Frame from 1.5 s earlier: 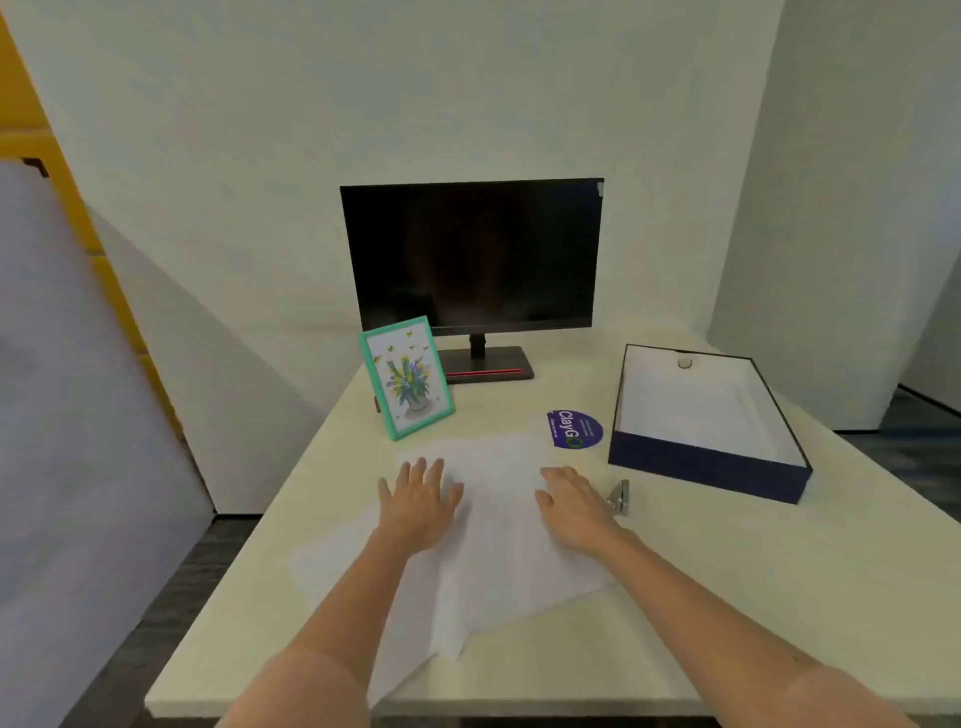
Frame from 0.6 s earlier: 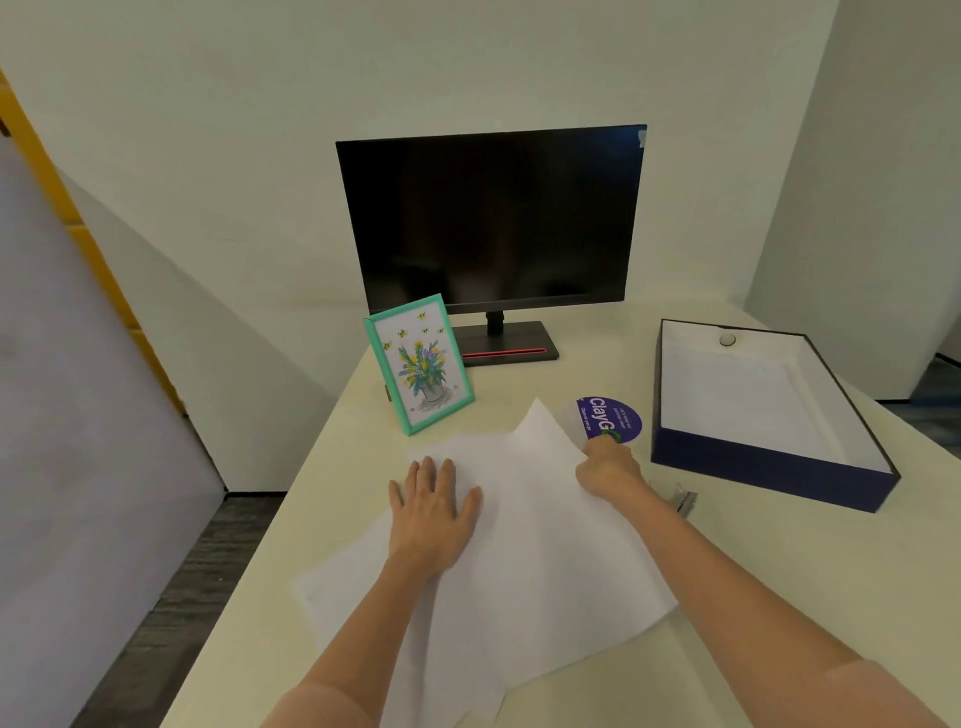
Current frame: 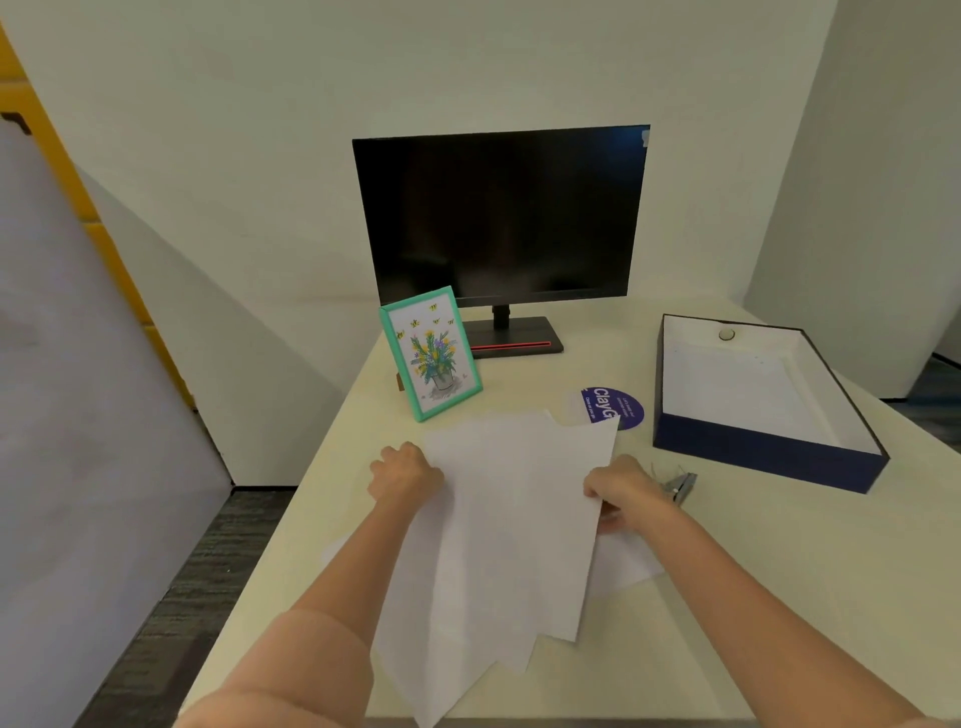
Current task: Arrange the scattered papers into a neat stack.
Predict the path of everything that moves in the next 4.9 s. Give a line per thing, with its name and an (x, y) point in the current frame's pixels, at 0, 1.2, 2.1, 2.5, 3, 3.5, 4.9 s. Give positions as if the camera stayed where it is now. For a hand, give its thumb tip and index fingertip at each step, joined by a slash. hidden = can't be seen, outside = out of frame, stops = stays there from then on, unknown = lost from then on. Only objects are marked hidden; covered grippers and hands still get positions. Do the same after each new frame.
stack of white paper sheets: (495, 543) (475, 536) (477, 531) (524, 511) (522, 525) (509, 474) (525, 426)
left hand: (427, 472)/(408, 460) (415, 475)/(409, 443) (423, 473)/(415, 445) (421, 452)/(411, 452) (445, 455)/(432, 458) (441, 423)/(413, 442) (460, 336)/(406, 276)
right hand: (596, 497)/(588, 488) (616, 478)/(618, 478) (546, 516)/(596, 504) (574, 446)/(593, 425) (555, 460)/(586, 437) (562, 426)/(556, 407) (632, 318)/(609, 267)

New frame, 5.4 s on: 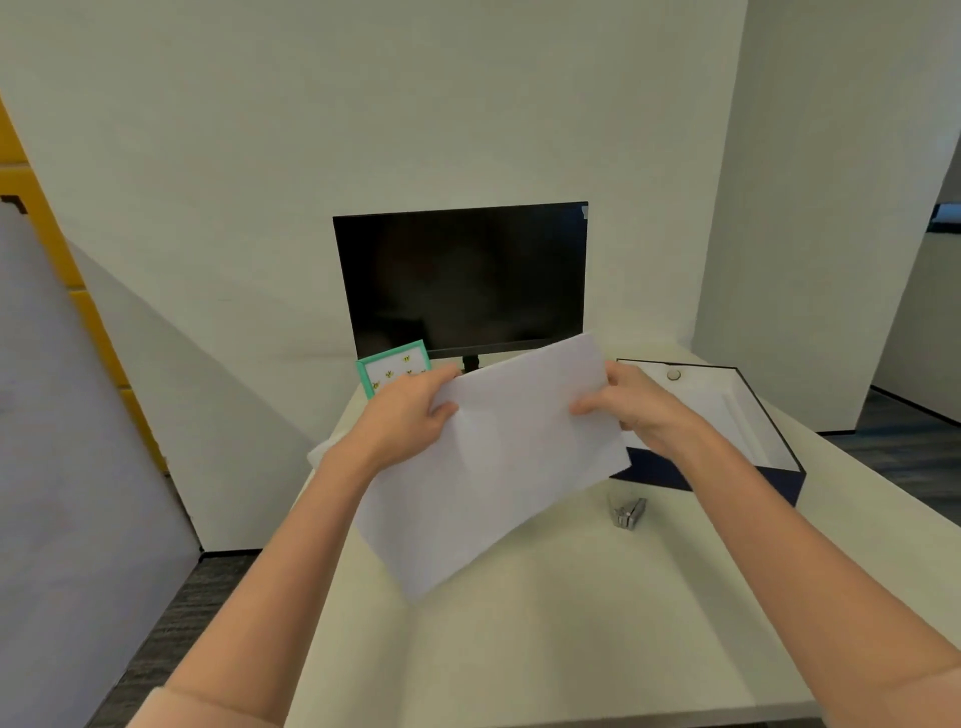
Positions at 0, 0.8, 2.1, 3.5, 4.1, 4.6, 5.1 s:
stack of white paper sheets: (483, 458) (484, 473) (491, 454) (488, 447) (500, 511) (499, 580) (501, 581)
left hand: (452, 399)/(458, 376) (389, 439)/(360, 376) (426, 352)/(399, 335) (417, 377)/(415, 329) (426, 405)/(433, 372) (430, 495)/(442, 467) (429, 496)/(408, 470)
right hand: (571, 406)/(566, 380) (590, 421)/(580, 367) (553, 412)/(549, 389) (558, 369)/(542, 321) (557, 401)/(533, 369) (542, 492)/(524, 459) (541, 489)/(530, 451)

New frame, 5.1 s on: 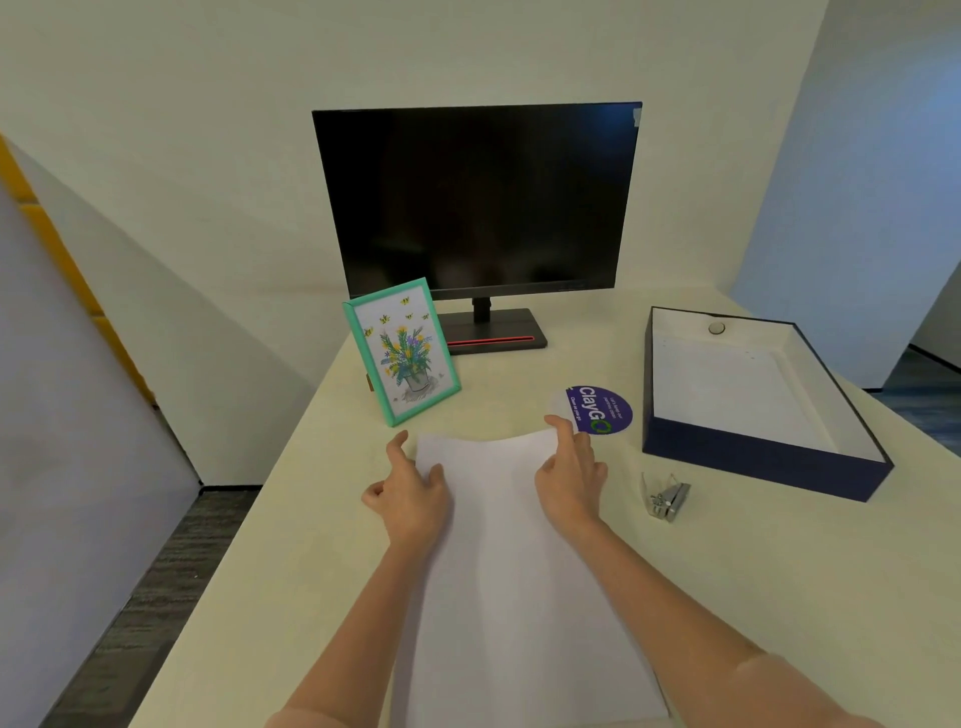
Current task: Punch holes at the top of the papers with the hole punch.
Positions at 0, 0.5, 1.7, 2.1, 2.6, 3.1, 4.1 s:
stack of white paper sheets: (510, 567) (521, 564) (520, 534) (518, 539) stops
small clear and metal hole punch: (667, 498) (662, 506) (460, 424) (451, 429) (440, 429) stops
left hand: (429, 466)/(405, 435) (428, 465)/(416, 443) (427, 464)/(426, 463) (427, 463)/(426, 461) (427, 464)/(426, 466) (428, 463)/(408, 435) (432, 463)/(415, 438)
right hand: (561, 464)/(550, 418) (648, 493)/(674, 449) (463, 439)/(453, 416) (453, 436)/(448, 419) (440, 431)/(440, 421) (430, 435)/(431, 416) (422, 427)/(433, 422)

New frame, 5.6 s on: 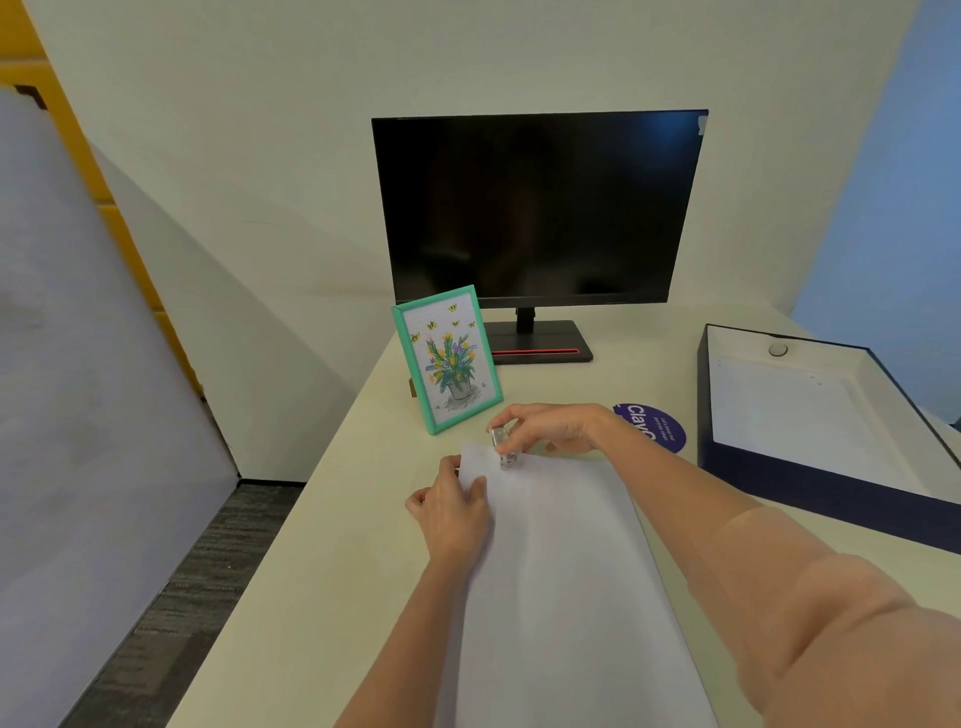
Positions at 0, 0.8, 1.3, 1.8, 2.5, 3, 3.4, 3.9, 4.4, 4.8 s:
small clear and metal hole punch: (505, 444) (544, 453) (541, 453) (542, 454) (541, 454) (541, 456) (543, 457) (541, 455) (570, 456) (596, 459)
right hand: (497, 451)/(491, 434) (531, 440)/(533, 436) (523, 441)/(530, 437) (521, 441)/(531, 440) (522, 443)/(529, 440) (525, 444)/(531, 439) (523, 439)/(535, 438) (523, 446)/(529, 435) (549, 444)/(554, 438) (578, 447)/(579, 445)

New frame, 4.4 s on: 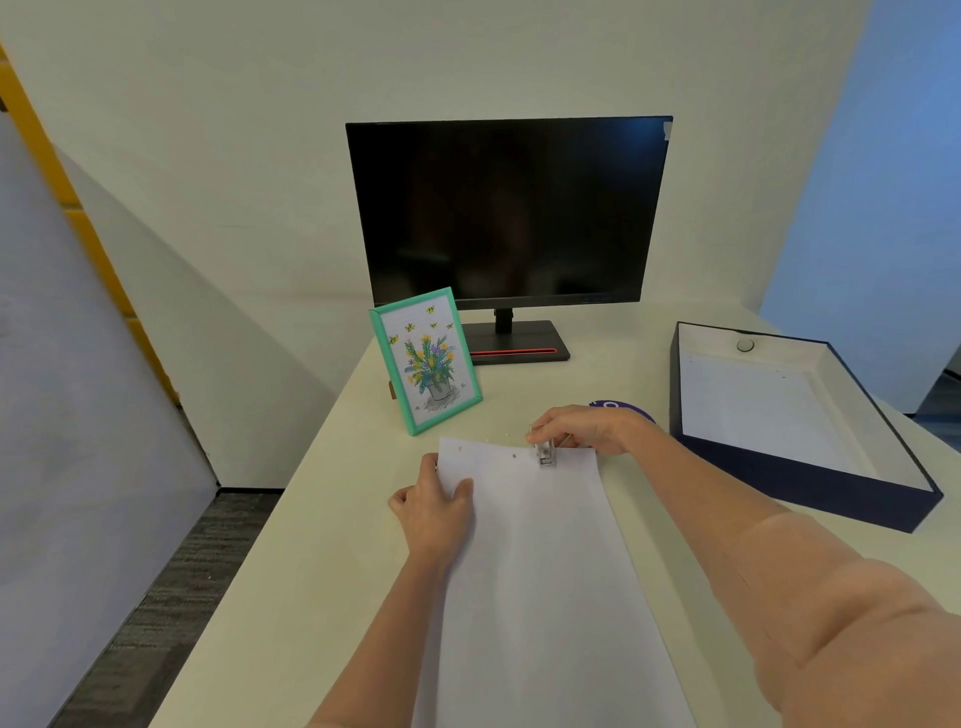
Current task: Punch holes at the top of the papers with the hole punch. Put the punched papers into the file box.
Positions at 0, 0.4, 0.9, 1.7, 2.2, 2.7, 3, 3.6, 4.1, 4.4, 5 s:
stack of white paper sheets: (541, 569) (542, 571) (540, 571) (541, 571) (542, 572) (540, 573) (541, 574) (531, 504) (530, 444) (521, 431) (533, 407)
small clear and metal hole punch: (547, 452) (572, 454) (573, 456) (573, 457) (572, 454) (568, 440) (614, 442) (714, 548) stops
left hand: (458, 475)/(441, 461) (459, 477)/(443, 463) (459, 477)/(442, 463) (459, 476)/(445, 464) (460, 477)/(446, 464) (458, 478)/(446, 471) (460, 476)/(449, 474) (465, 383)/(447, 349) (447, 311)/(421, 267) (444, 363)/(403, 334) (528, 320)/(519, 312)
right hand: (526, 441)/(532, 436) (554, 443)/(556, 441) (555, 441)/(558, 437) (551, 439)/(560, 435) (553, 448)/(560, 437) (556, 450)/(561, 426) (589, 422)/(611, 441) (598, 432)/(609, 419) (603, 364)/(606, 330) (610, 366)/(600, 343) (598, 306)/(585, 266)

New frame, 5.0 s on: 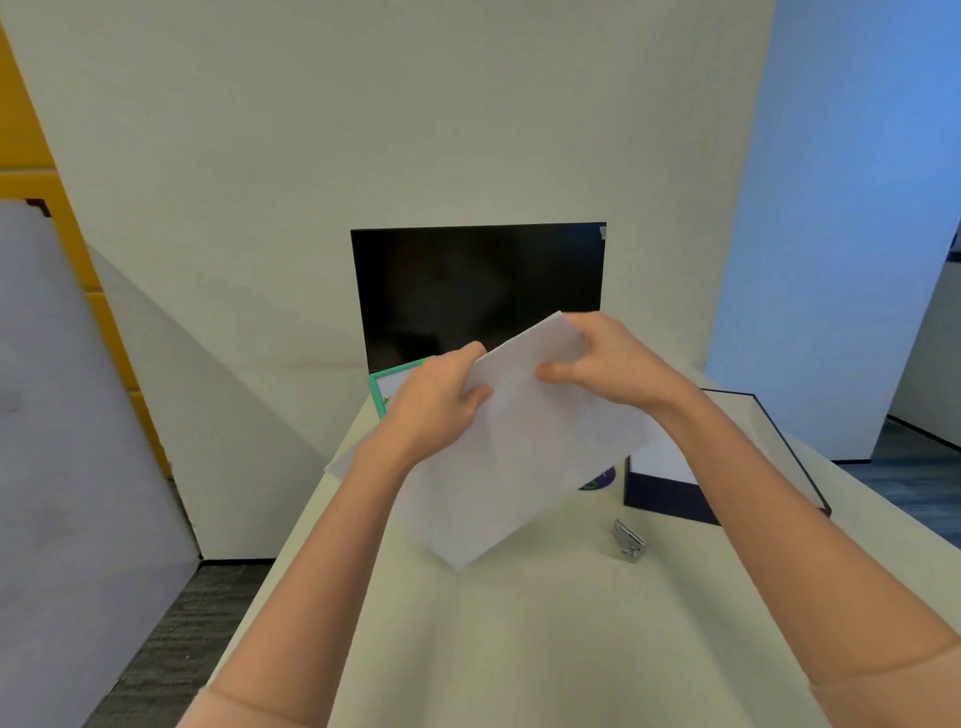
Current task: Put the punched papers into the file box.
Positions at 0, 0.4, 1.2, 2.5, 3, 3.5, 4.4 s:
stack of white paper sheets: (495, 443) (508, 472) (503, 497) (487, 430) (503, 464) (500, 460) (698, 424)
left hand: (490, 381)/(483, 375) (415, 409)/(389, 399) (403, 461)/(403, 426) (447, 370)/(442, 356) (445, 438)/(431, 423) (447, 497)/(436, 470) (632, 442)/(649, 433)
right hand: (536, 370)/(526, 343) (595, 435)/(591, 418) (604, 453)/(589, 411) (584, 347)/(581, 318) (557, 427)/(564, 406) (555, 486)/(566, 457) (763, 462)/(771, 429)

